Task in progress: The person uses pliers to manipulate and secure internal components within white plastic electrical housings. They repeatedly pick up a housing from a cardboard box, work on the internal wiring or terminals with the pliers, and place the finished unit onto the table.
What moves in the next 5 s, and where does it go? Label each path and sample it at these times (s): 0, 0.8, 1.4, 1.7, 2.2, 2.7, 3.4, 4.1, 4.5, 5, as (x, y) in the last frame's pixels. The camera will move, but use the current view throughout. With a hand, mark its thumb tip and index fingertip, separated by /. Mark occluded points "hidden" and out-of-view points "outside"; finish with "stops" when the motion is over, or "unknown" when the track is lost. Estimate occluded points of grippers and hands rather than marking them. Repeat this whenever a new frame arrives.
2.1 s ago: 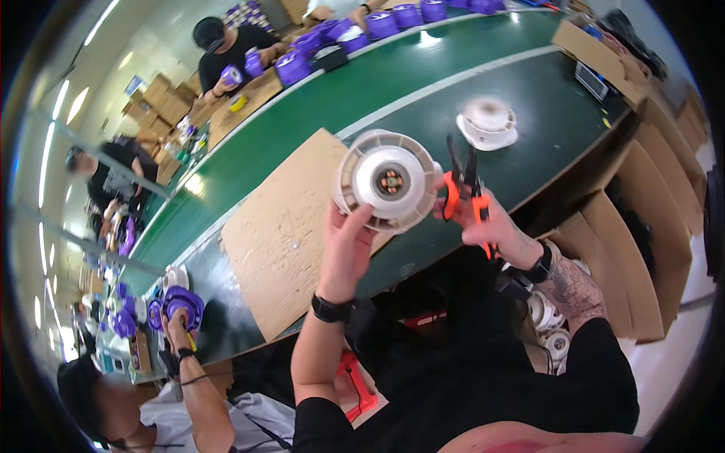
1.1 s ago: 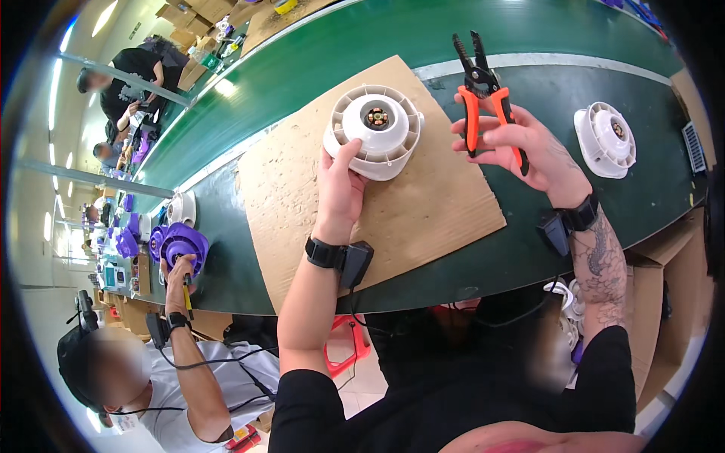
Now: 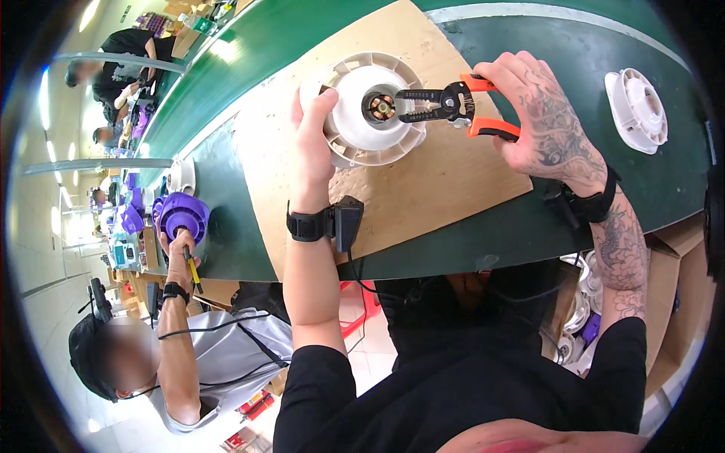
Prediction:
orange-handled pliers: (462, 104) (461, 125) (460, 114) (466, 115) (456, 117) (452, 128) (497, 131) (545, 27) (567, 24) (564, 22)
white plastic housing: (368, 110) (358, 125) (346, 113) (335, 112) (336, 111) (328, 100) (243, 68) (410, 10) outside (331, 4)
small copper-wound motor core: (382, 108) (394, 131) (371, 112) (363, 113) (368, 111) (369, 106) (359, 69) (521, 8) (512, 1) outside
left hand: (327, 92)/(331, 80) (357, 104)/(339, 82) (343, 82)/(340, 78) (348, 82)/(330, 76) (352, 85)/(341, 81) (380, 91)/(350, 77) (275, 76)/(234, 78) outside outside (572, 17)/(564, 9)
right hand: (498, 124)/(484, 73) (497, 151)/(483, 88) (504, 145)/(483, 77) (501, 147)/(490, 83) (494, 146)/(481, 87) (478, 170)/(474, 129) (530, 201)/(488, 150) (536, 47)/(564, 33) (541, 34)/(572, 28) (544, 29)/(575, 31)

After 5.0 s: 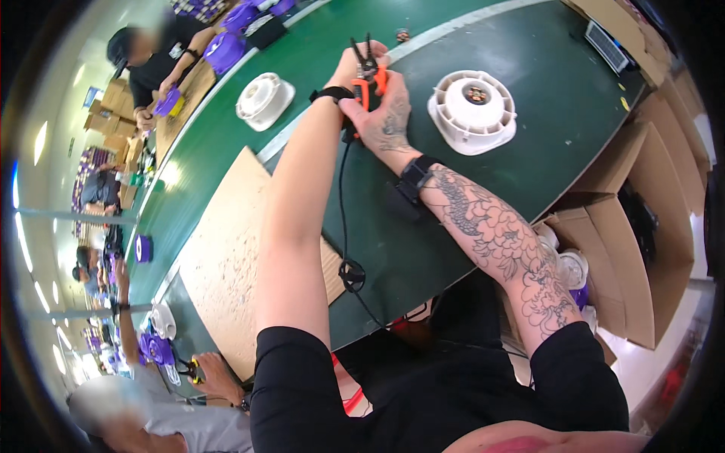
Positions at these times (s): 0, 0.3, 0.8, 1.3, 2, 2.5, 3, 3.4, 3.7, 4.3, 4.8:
orange-handled pliers: (367, 77) (381, 69) (344, 83) (550, 291) (579, 313) (585, 322) (570, 259) (282, 252) (292, 170) (288, 203) (289, 209)
white plastic housing: hidden hidden hidden hidden (589, 326) (584, 300) (547, 192) (245, 201) (243, 197) (237, 221) (239, 221)
small copper-wound motor core: hidden hidden hidden hidden hidden hidden hidden (237, 189) (252, 184) (256, 216) (262, 218)
left hand: (394, 55)/(389, 50) (371, 71)/(368, 61) (297, 221)/(283, 194) (326, 261)/(316, 229) (337, 277)/(342, 244) (330, 236)/(319, 207) (282, 192)/(292, 185) (228, 205)/(244, 184) (233, 206)/(227, 194) (217, 218)/(208, 211) (224, 219)/(213, 212)
right hand: (350, 99)/(383, 76) (352, 99)/(385, 74) (322, 125)/(346, 98) (525, 317)/(540, 289) (571, 315)/(569, 315) (590, 309)/(589, 314) (542, 304)/(571, 240) (312, 249)/(272, 222) (317, 189)/(283, 155) (321, 208)/(282, 176) (328, 216)/(286, 184)

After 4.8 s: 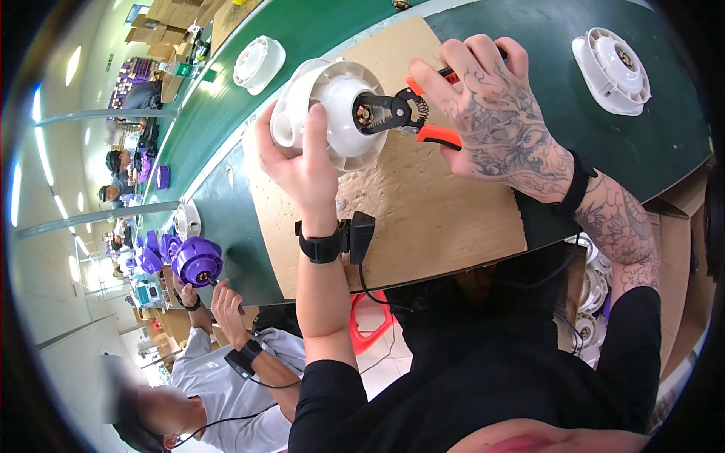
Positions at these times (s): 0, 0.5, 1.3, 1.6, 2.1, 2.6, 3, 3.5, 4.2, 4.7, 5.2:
orange-handled pliers: (412, 110) (413, 110) (416, 114) (415, 114) (415, 117) (410, 119) (415, 113) (434, 94) (427, 104) (425, 95) (430, 92)
white plastic housing: (330, 114) (335, 115) (336, 118) (335, 117) (333, 118) (305, 116) (319, 105) (335, 67) (307, 73) (339, 90) (351, 89)
small copper-wound motor core: (365, 114) (365, 114) (365, 118) (363, 117) (363, 118) (352, 110) (358, 101) (371, 75) (355, 78) (371, 89) hidden
left hand: (311, 107)/(290, 98) (310, 106)/(292, 98) (313, 108)/(289, 97) (312, 107)/(289, 97) (317, 115)/(287, 103) (316, 136)/(254, 133) (325, 118)/(266, 113) (345, 102)/(298, 97) (351, 114)/(263, 106) (353, 114)/(274, 88) (373, 117)/(327, 82)
right hand: (458, 132)/(422, 75) (464, 135)/(428, 75) (464, 143)/(436, 83) (463, 131)/(426, 77) (458, 145)/(430, 87) (449, 155)/(429, 100) (447, 147)/(432, 96) (456, 128)/(460, 117) (442, 140)/(428, 114) (450, 132)/(439, 72) (460, 121)/(447, 73)

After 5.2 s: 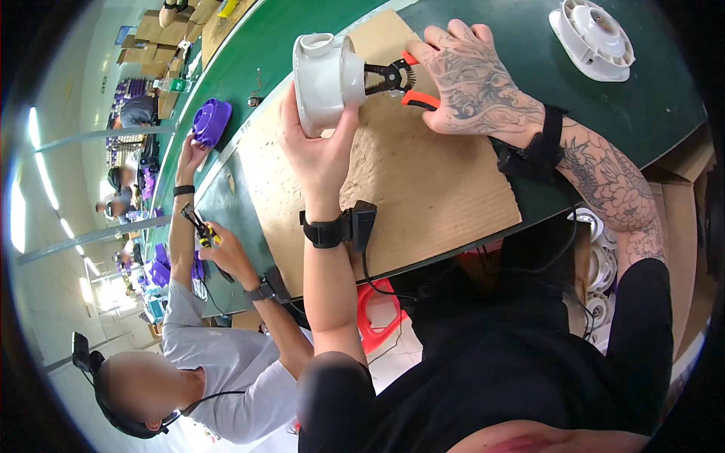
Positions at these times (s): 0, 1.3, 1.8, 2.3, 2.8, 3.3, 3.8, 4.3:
orange-handled pliers: (404, 77) (397, 89) (416, 38) outside (401, 125) (617, 165) (635, 319) (634, 256)
white plastic housing: (326, 82) (302, 96) (249, 114) (305, 97) (279, 63) (219, 107) stops
small copper-wound motor core: hidden (348, 90) (364, 33) outside (311, 37) stops
left hand: (351, 106)/(306, 79) (318, 105)/(278, 93) (219, 139)/(211, 134) (278, 104)/(285, 107) (262, 71)/(275, 72) (355, 68)/(365, 62) (373, 102)/(379, 101) (383, 108)/(385, 107)
right hand: (438, 101)/(419, 56) (431, 118)/(412, 65) (439, 71)/(428, 19) (383, 9)/(393, 1) (424, 165)/(387, 106) (612, 224)/(568, 140) (634, 308)/(635, 304) (625, 255)/(631, 249)

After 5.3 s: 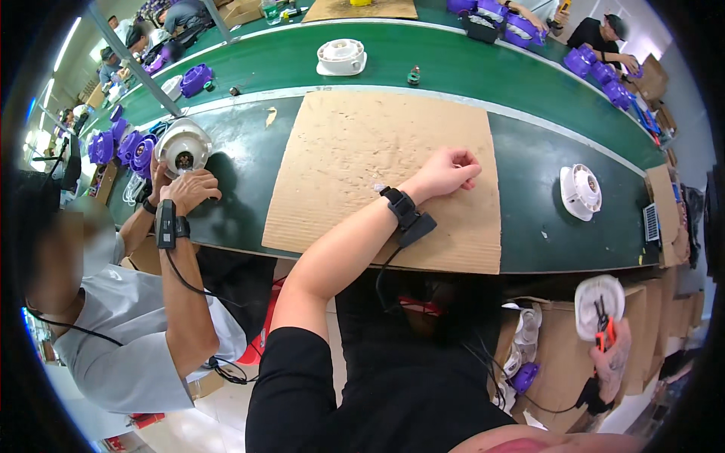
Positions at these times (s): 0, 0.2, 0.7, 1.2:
orange-handled pliers: (604, 326) (592, 270) (497, 193) (496, 149)
white plastic housing: (598, 306) (582, 217) (450, 124) (428, 112)
left hand: (479, 167)/(478, 170) (475, 145)/(484, 172) (430, 110)/(432, 110) (416, 114)/(408, 92)
right hand: (597, 349)/(613, 323) (588, 292)/(602, 255) (515, 201)/(506, 160) (504, 172)/(512, 129)

